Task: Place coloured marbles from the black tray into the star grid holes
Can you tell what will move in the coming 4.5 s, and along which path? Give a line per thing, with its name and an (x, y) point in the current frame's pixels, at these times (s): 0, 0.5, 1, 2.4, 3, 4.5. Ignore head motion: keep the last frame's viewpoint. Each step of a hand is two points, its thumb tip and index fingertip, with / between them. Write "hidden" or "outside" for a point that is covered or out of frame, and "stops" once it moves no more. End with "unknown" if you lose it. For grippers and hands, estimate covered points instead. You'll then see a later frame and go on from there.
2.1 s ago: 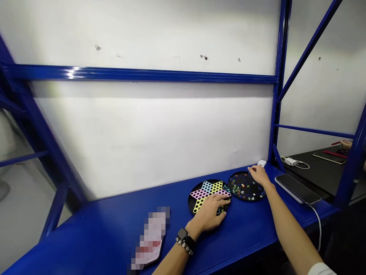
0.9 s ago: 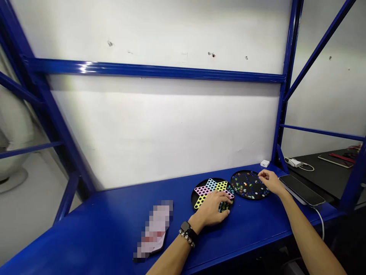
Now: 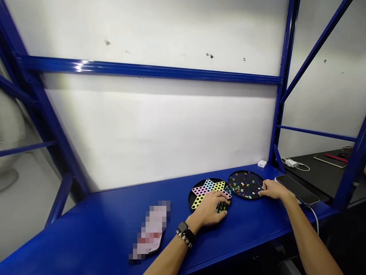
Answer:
right hand: (260, 193)/(266, 192) (259, 191)/(261, 193) (257, 190)/(260, 193) (251, 166)/(250, 171) (236, 181)/(237, 181) (234, 177)/(232, 176)

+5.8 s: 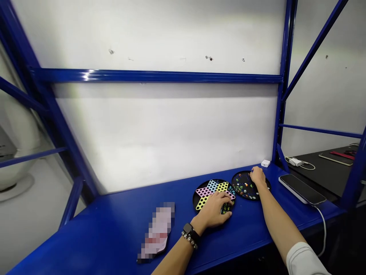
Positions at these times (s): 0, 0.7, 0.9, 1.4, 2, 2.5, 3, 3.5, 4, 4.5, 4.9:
right hand: (252, 173)/(252, 171) (219, 183)/(218, 181) (222, 181)/(219, 179) (238, 175)/(236, 176) (237, 188)/(235, 187) (238, 188)/(241, 189) (237, 186)/(237, 189) (235, 189)/(238, 187) (235, 187)/(237, 191) (251, 174)/(252, 172) (249, 174)/(248, 171)

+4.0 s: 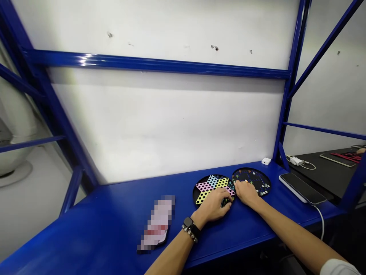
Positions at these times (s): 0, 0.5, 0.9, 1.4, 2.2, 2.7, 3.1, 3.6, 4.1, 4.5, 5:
right hand: (235, 184)/(237, 187) (251, 171)/(252, 169) (248, 171)/(248, 168) (247, 158)/(247, 163) (242, 159)/(248, 163) (240, 170)/(248, 168) (237, 168)/(239, 172) (231, 172)/(235, 177) (230, 178)/(233, 180) (240, 161)/(241, 168) (232, 176)/(235, 181)

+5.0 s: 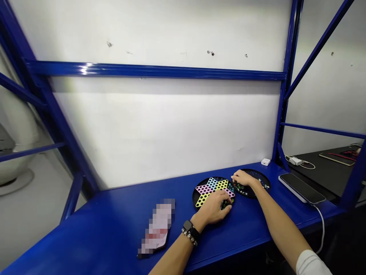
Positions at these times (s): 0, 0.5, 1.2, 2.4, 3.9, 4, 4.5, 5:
left hand: (230, 207)/(232, 206) (229, 205)/(232, 205) (204, 179)/(207, 176) (205, 179)/(207, 179) (206, 180)/(208, 182) stops
right hand: (232, 178)/(235, 182) (236, 186)/(235, 186) (206, 210)/(207, 208) (191, 215)/(194, 212) (239, 187)/(244, 190) (237, 190)/(240, 189) (238, 187)/(240, 191) (250, 173)/(252, 184)

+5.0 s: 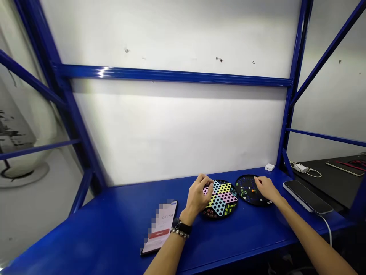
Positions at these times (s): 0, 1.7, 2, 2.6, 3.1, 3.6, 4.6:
left hand: (210, 183)/(213, 186) (209, 182)/(211, 185) (205, 181)/(208, 182) (205, 181)/(208, 184) (200, 178)/(203, 181) (203, 185)/(207, 184) (207, 192)/(209, 185)
right hand: (254, 178)/(256, 189) (236, 170)/(237, 177) (203, 179)/(203, 183) (202, 183)/(202, 187) (203, 176)/(202, 182) unknown

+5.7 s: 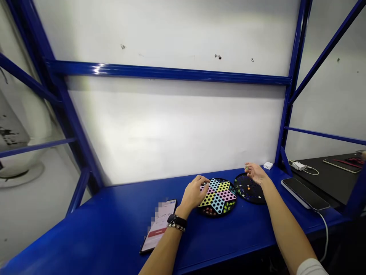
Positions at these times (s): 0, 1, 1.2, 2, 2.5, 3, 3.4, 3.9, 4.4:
handful of yellow marbles: (248, 170) hidden hidden hidden (241, 180) hidden hidden hidden hidden
left hand: (208, 183)/(210, 183) (208, 183)/(210, 184) (208, 183)/(210, 183) (204, 178)/(206, 180) (203, 177)/(205, 179) (192, 179)/(197, 176) (193, 180)/(199, 178) (191, 179)/(198, 177) (198, 177)/(203, 179)
right hand: (244, 166)/(245, 166) (233, 183)/(235, 183) (235, 185)/(235, 188) (236, 182)/(238, 192) (238, 168)/(242, 176) (191, 176)/(194, 186) (187, 194)/(185, 195) (192, 183)/(195, 193) (244, 186)/(245, 185)

